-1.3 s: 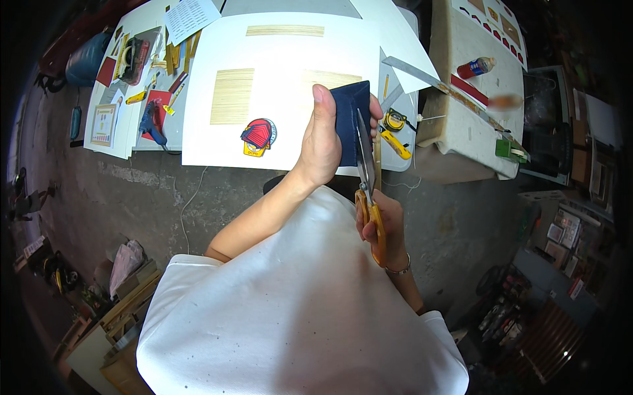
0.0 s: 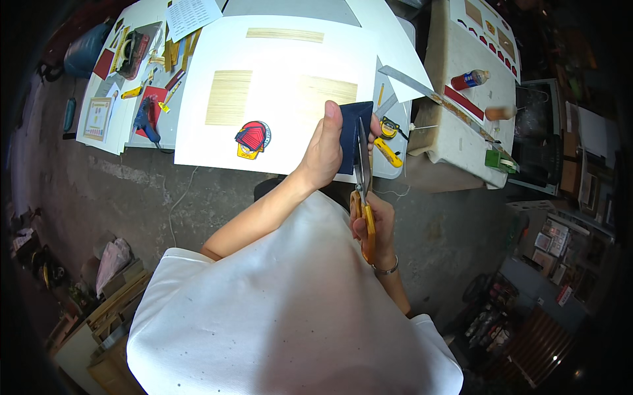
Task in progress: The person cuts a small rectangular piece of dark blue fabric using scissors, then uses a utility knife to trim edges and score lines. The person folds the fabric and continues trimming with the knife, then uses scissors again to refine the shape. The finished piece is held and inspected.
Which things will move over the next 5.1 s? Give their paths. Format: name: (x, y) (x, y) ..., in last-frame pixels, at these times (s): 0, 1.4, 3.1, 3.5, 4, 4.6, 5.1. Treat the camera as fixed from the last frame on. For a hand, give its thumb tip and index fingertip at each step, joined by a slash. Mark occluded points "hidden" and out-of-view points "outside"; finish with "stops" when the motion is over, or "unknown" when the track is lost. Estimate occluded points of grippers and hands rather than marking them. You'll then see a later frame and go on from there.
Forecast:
yellow-handled scissors: (361, 190) (356, 185) (353, 205) (355, 202) (354, 198) (363, 192) (394, 193)
dark blue fabric patch with cardboard backing: (353, 136) (346, 134) (348, 154) (350, 152) (348, 150) (369, 148) (404, 155)
left hand: (321, 98)/(375, 132) (320, 106)/(361, 132) (322, 128)/(360, 153) (324, 131)/(362, 151) (323, 130)/(358, 153) (360, 126)/(375, 151) (418, 134)/(402, 146)
right hand: (340, 217)/(362, 218) (346, 207)/(353, 213) (354, 237)/(350, 238) (354, 237)/(351, 235) (346, 229)/(349, 227) (364, 225)/(351, 221) (395, 216)/(369, 216)

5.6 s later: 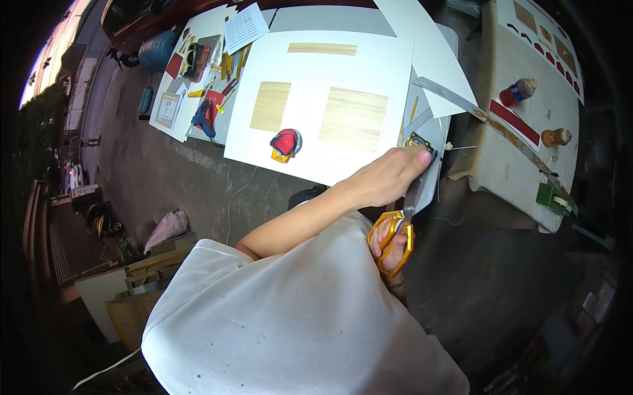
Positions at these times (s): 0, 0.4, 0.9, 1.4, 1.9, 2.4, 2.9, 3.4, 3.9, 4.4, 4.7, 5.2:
yellow-handled scissors: (408, 212) (433, 234) (505, 170) stops
dark blue fabric patch with cardboard backing: (420, 176) (348, 125) (375, 155) (380, 162) (350, 187) (347, 218) (373, 239) (377, 245) (360, 240) (348, 227) (348, 235) (340, 237)
left hand: (428, 149)/(418, 164) (341, 88)/(366, 123) (375, 152)/(382, 136) (385, 170)/(383, 146) (338, 177)/(350, 163) (327, 214)/(336, 203) (356, 238)/(365, 214) (363, 242)/(370, 218) (344, 231)/(349, 214) (336, 210)/(350, 194) (334, 221)/(348, 206) (325, 225)/(339, 211)
right hand: (408, 243)/(382, 235) (427, 256)/(405, 251) (495, 172)/(500, 177) (379, 187)/(400, 164) (369, 206)/(361, 198) (373, 244)/(367, 233) (399, 255)/(398, 246) (370, 253)/(396, 248) (353, 243)/(380, 242) (349, 256)/(354, 246) (356, 261)/(354, 251) (356, 265)/(355, 258)

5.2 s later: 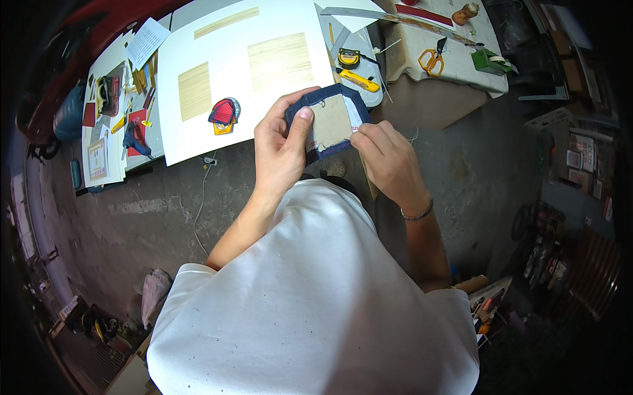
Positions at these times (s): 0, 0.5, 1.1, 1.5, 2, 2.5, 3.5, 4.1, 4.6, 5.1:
dark blue fabric patch with cardboard backing: (329, 121) (336, 126) (332, 126) (327, 122) (327, 134) (331, 166) (336, 164) (327, 150) (334, 154) (338, 167)
left hand: (309, 107)/(315, 92) (322, 117)/(321, 100) (333, 129)/(332, 112) (309, 118)/(329, 100) (320, 136)/(328, 154) (328, 173)/(325, 172) (334, 169)/(331, 173) (324, 162)/(324, 161) (327, 164)/(328, 167) (317, 172)/(325, 163)
right hand: (361, 151)/(356, 140) (360, 159)/(359, 156) (349, 126)/(344, 136) (348, 135)/(352, 122) (331, 147)/(338, 107) (333, 169)/(334, 139) (343, 178)/(347, 158) (333, 170)/(338, 145) (336, 179)/(349, 152) (336, 191)/(356, 170)

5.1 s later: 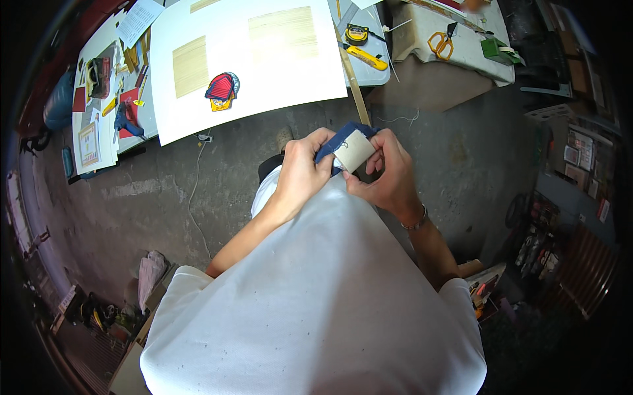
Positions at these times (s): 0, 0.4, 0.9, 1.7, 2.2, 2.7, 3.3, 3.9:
dark blue fabric patch with cardboard backing: (349, 147) (348, 152) (337, 161) (354, 200) (355, 197) (358, 212) (367, 193) (376, 173)
left hand: (327, 151)/(335, 142) (338, 147)/(344, 139) (322, 154)/(334, 146) (335, 191)/(378, 164) (339, 214)/(342, 207) (330, 221)/(321, 220) (351, 230)/(344, 179) (351, 178)/(338, 181)
right hand: (347, 173)/(370, 151) (346, 163)/(360, 155) (349, 165)/(357, 182) (353, 209)/(366, 197) (354, 230)/(367, 217) (364, 240)/(380, 232) (373, 214)/(387, 220) (360, 199)/(376, 187)

